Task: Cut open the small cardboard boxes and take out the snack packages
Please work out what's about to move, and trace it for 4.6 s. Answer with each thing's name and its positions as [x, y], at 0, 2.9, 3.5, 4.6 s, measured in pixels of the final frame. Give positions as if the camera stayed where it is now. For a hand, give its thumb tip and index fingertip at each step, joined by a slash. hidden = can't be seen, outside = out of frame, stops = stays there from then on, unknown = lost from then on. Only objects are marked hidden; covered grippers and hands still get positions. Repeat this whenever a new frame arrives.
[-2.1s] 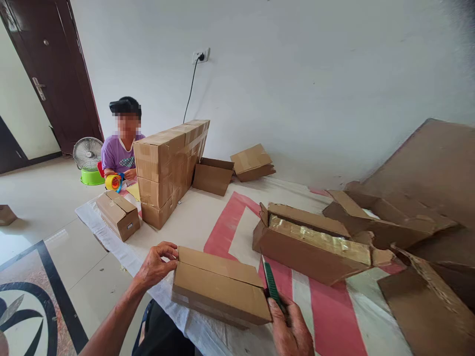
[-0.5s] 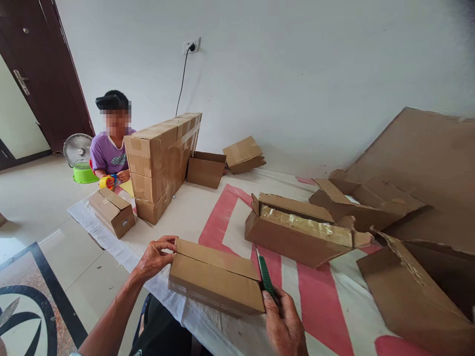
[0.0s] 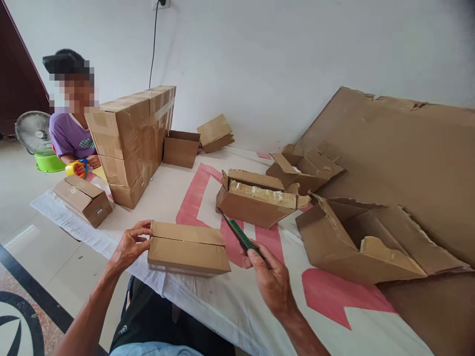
green utility knife: [240, 235] [226, 232] [269, 254] [279, 271]
left hand: [159, 242]/[158, 239] [157, 238]/[159, 230] [160, 247]/[162, 222] [163, 250]/[168, 219]
right hand: [248, 248]/[239, 246] [232, 230]/[240, 239] [276, 265]/[271, 257] [221, 268]/[217, 227]

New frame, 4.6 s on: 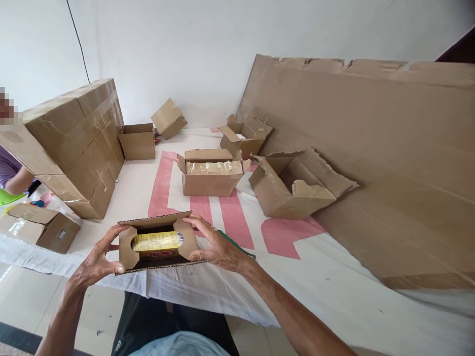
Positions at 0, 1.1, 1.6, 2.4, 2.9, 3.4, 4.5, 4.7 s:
small brown cardboard box: [157, 245] [162, 226] [167, 230] [171, 234] [165, 238] [155, 250] [156, 305] [156, 305]
yellow snack package: [157, 242] [157, 242] [157, 242] [157, 242] [157, 242] [159, 237] [152, 217] [150, 217]
left hand: [124, 266]/[131, 227] [130, 272]/[128, 214] [146, 253]/[152, 252] [144, 271]/[156, 261] [147, 265]/[158, 260] [145, 249]/[145, 240] [133, 217]/[137, 209] [132, 215]/[136, 208]
right hand: [186, 259]/[179, 218] [198, 254]/[187, 199] [184, 257]/[185, 209] [181, 242]/[180, 208] [191, 239]/[176, 234] [171, 247]/[175, 242] [181, 227]/[173, 205] [178, 224]/[172, 205]

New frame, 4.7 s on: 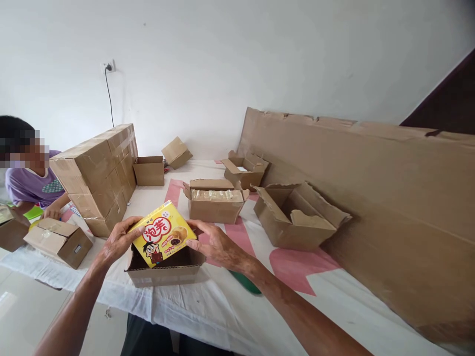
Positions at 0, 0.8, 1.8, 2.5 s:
yellow snack package: [161, 233] [158, 198] [156, 198] [182, 241]
left hand: [147, 227]/[149, 224] [148, 211]/[141, 193] [149, 209]/[144, 198] [160, 251]/[172, 229]
right hand: [186, 240]/[181, 224] [175, 205]/[176, 197] [167, 204]/[171, 200] [200, 239]/[196, 226]

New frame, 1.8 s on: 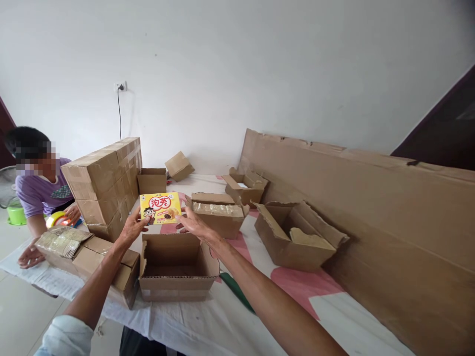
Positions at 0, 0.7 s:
yellow snack package: [160, 208] [184, 250]
left hand: [153, 217]/[148, 206] [163, 258]/[176, 236]
right hand: [171, 214]/[174, 210] [202, 249]/[199, 236]

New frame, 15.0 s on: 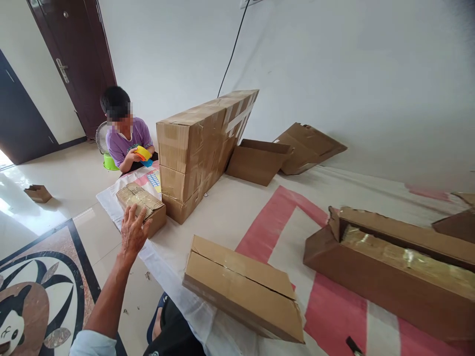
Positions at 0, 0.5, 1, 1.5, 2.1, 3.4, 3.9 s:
green utility knife: [355, 347] [355, 347] [355, 347] [355, 347] outside [335, 318] [319, 307]
small taped cardboard box: [241, 289] [241, 289] [241, 289] [243, 286] [246, 281] [242, 283] [243, 282]
left hand: [147, 218]/[146, 209] [137, 228]/[138, 219] [186, 245]/[193, 241] [192, 251]/[200, 243] [210, 267]/[208, 239] [210, 272]/[206, 237] [219, 292]/[209, 239]

